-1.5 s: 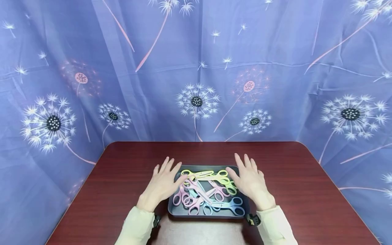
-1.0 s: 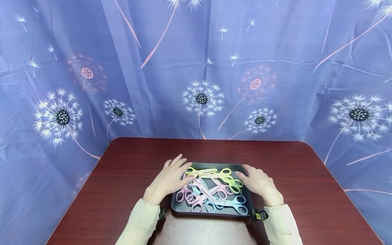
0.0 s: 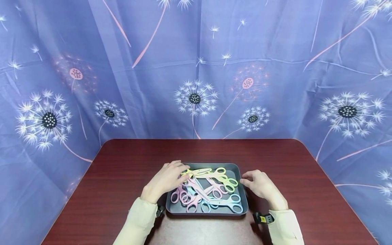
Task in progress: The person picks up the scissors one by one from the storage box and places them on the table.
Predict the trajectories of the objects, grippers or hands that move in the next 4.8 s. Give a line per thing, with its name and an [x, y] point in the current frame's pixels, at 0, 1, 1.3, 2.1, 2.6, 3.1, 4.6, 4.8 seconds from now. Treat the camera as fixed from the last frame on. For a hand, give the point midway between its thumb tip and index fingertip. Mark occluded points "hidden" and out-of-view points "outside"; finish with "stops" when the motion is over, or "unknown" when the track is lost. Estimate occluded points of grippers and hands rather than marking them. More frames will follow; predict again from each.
pink scissors: [197, 187] [197, 187] [197, 187] [197, 190] [193, 182] [181, 166] [144, 152] [142, 152]
left hand: [191, 173] [192, 178] [191, 178] [190, 181] [187, 177] [175, 167] [140, 156] [138, 157]

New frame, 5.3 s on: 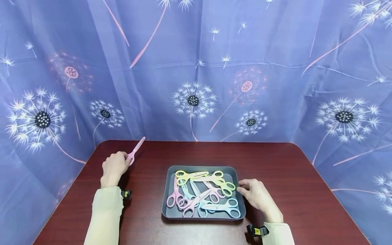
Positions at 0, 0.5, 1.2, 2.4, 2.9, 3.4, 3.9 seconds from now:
left hand: [131, 160] [127, 160] [124, 161] [125, 157] [130, 155] [150, 158] [170, 167]

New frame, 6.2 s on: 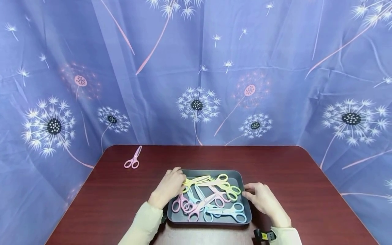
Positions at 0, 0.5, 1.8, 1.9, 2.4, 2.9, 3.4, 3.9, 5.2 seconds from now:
yellow scissors: [194, 181] [194, 179] [177, 164] [175, 164] [167, 161] [155, 157] [149, 155] [149, 156] [150, 159]
left hand: [186, 186] [186, 183] [171, 170] [169, 169] [162, 166] [152, 165] [148, 162] [149, 163] [148, 166]

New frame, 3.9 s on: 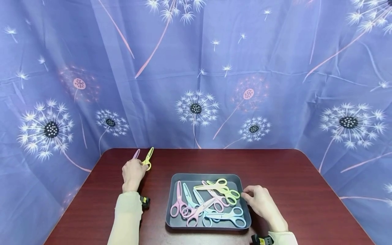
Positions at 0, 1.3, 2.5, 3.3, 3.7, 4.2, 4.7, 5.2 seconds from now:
left hand: [147, 167] [146, 170] [152, 165] [168, 171] [176, 179] [185, 194] [194, 207] [194, 218]

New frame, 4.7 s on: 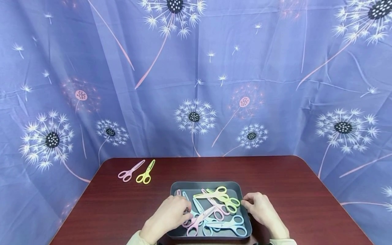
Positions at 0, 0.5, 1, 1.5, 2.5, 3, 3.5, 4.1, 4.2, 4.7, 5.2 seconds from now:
pink scissors: [200, 218] [201, 218] [201, 218] [201, 217] [192, 197] [182, 182] [168, 169] [161, 169] [161, 169] [162, 172] [163, 172]
left hand: [193, 216] [194, 227] [193, 229] [191, 223] [187, 207] [177, 191] [167, 178] [161, 176] stops

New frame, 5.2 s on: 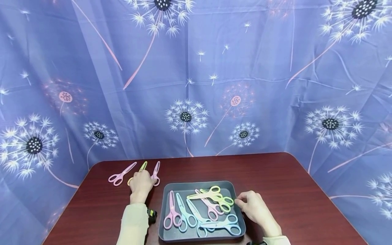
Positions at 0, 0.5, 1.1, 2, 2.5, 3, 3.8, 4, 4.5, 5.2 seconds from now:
left hand: [153, 180] [154, 181] [155, 181] [155, 178] [160, 177] [163, 175] [169, 184] [170, 189] [175, 204] [176, 217]

